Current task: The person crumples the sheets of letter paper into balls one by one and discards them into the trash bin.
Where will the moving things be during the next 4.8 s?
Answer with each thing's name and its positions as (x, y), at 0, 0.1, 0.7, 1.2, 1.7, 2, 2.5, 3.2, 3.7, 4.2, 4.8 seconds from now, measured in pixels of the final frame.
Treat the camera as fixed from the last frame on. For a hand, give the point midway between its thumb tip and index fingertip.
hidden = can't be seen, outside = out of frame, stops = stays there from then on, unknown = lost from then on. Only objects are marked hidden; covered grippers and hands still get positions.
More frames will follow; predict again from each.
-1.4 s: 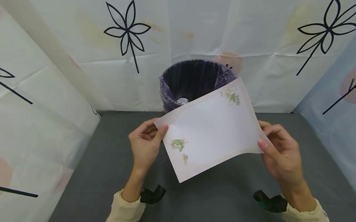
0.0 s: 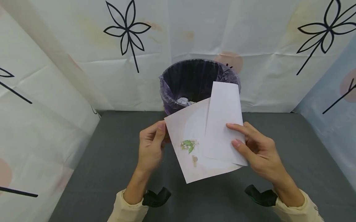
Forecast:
white floral letter paper: (209, 134) (209, 135) (214, 134) (212, 131) (210, 131) (212, 131) (210, 132) (210, 134) (214, 139) (209, 138) (209, 139)
left hand: (171, 125) (170, 127) (203, 132) (207, 130) (207, 130) (206, 129) (202, 132) (202, 134) (204, 136) (200, 134) (202, 137)
right hand: (230, 136) (230, 135) (227, 135) (225, 132) (222, 134) (224, 133) (227, 125) (227, 124) (228, 127) (230, 153) (225, 144)

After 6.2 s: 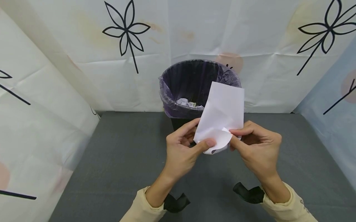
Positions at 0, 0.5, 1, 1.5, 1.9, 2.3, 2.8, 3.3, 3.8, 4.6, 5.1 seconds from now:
white floral letter paper: (221, 118) (214, 119) (223, 122) (222, 123) (215, 132) (214, 136) (213, 135) (212, 135) (218, 135) (220, 136) (217, 136)
left hand: (209, 130) (206, 124) (210, 127) (208, 130) (209, 125) (208, 132) (215, 133) (209, 133) (214, 135) (211, 134) (213, 137)
right hand: (229, 135) (224, 140) (223, 135) (226, 126) (221, 133) (221, 135) (219, 134) (222, 134) (216, 138) (219, 134) (217, 137)

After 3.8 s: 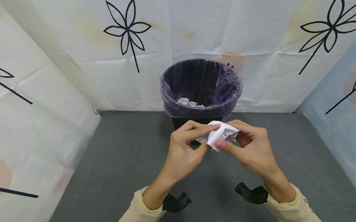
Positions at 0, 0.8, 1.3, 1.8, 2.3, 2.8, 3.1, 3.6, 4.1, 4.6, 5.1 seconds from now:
white floral letter paper: (219, 134) (221, 135) (218, 135) (216, 130) (214, 131) (212, 130) (212, 134) (215, 131) (214, 136) stops
left hand: (215, 134) (212, 133) (215, 136) (212, 129) (210, 129) (213, 129) (212, 132) (210, 130) (213, 135) (214, 139) (210, 135)
right hand: (217, 137) (220, 133) (218, 136) (219, 132) (215, 135) (218, 133) (218, 136) (221, 134) (222, 142) (222, 148) (218, 143)

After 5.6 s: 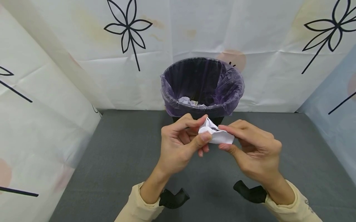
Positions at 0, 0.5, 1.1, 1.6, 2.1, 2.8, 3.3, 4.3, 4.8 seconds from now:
white floral letter paper: (214, 133) (211, 133) (209, 129) (212, 130) (213, 134) (209, 130) (212, 130) (207, 126) (213, 125)
left hand: (207, 128) (207, 128) (200, 124) (208, 129) (209, 134) (209, 129) (209, 127) (204, 120) (207, 125)
right hand: (221, 140) (219, 146) (213, 143) (216, 135) (216, 137) (212, 132) (213, 132) (208, 127) (215, 126)

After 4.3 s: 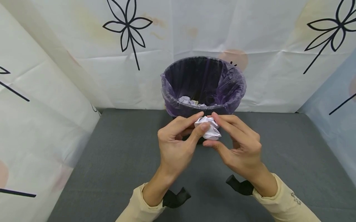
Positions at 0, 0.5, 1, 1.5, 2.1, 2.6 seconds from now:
white floral letter paper: (209, 128) (215, 127) (216, 131) (218, 134) (213, 119) hidden
left hand: (206, 121) (210, 126) (213, 132) (214, 134) (203, 117) unknown
right hand: (211, 129) (217, 128) (218, 133) (221, 139) (216, 122) unknown

